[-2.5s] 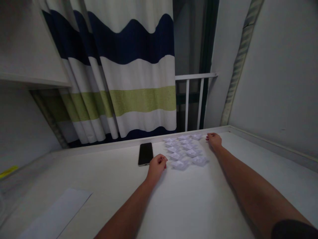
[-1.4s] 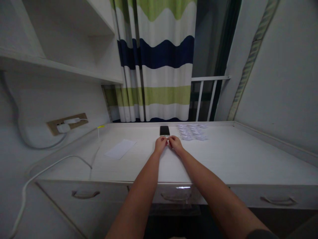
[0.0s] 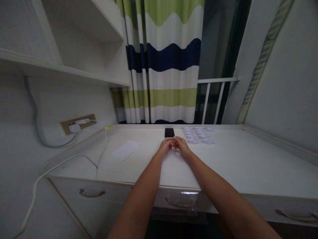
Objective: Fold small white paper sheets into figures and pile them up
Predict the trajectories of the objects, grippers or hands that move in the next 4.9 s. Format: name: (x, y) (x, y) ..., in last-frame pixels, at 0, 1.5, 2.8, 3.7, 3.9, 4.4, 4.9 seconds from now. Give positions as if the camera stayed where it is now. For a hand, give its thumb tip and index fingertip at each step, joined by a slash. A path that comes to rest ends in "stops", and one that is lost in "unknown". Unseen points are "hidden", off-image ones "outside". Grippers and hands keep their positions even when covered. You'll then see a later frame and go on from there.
white paper sheet: (126, 150) (132, 145) (134, 135) (171, 136) (171, 137) (174, 141) (174, 140)
left hand: (174, 139)/(173, 141) (133, 143)/(132, 145) (132, 134)/(132, 134) unknown
right hand: (173, 137)/(172, 141) (171, 143)/(170, 145) (169, 145)/(169, 147) (178, 136)/(179, 138) (178, 138)/(179, 139) (181, 142)/(183, 143) (182, 142)/(182, 139)

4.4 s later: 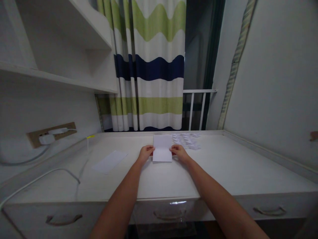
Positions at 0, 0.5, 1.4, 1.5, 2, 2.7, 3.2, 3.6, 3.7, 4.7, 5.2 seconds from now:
left hand: (157, 148)/(155, 148) (155, 149)/(155, 145) (159, 150)/(155, 144) (160, 150)/(159, 149) (161, 151)/(158, 152) stops
right hand: (168, 148)/(171, 149) (170, 149)/(170, 146) (168, 152)/(169, 149) (168, 151)/(170, 148) (166, 155)/(167, 150) (166, 152)/(168, 151) stops

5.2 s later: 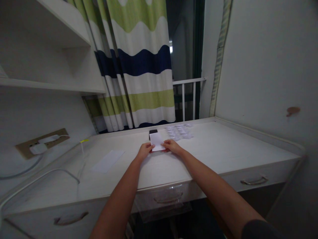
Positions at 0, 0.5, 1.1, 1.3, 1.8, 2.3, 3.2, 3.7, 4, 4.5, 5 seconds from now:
left hand: (156, 145)/(154, 149) (157, 147)/(155, 149) (158, 148)/(156, 151) (158, 149)/(156, 152) (159, 149)/(156, 152) (159, 149)/(157, 152) (160, 151)/(156, 154) (157, 148)/(156, 150) (157, 146)/(157, 146) (155, 145)/(156, 142) (154, 145)/(155, 145)
right hand: (160, 145)/(163, 147) (161, 143)/(164, 146) (162, 142)/(164, 143) (162, 142)/(164, 143) (163, 140)/(164, 141) (164, 139)/(166, 140) (165, 137)/(167, 138) (161, 145)/(164, 145) (162, 145)/(164, 145) (163, 144)/(161, 142) (162, 144)/(159, 143)

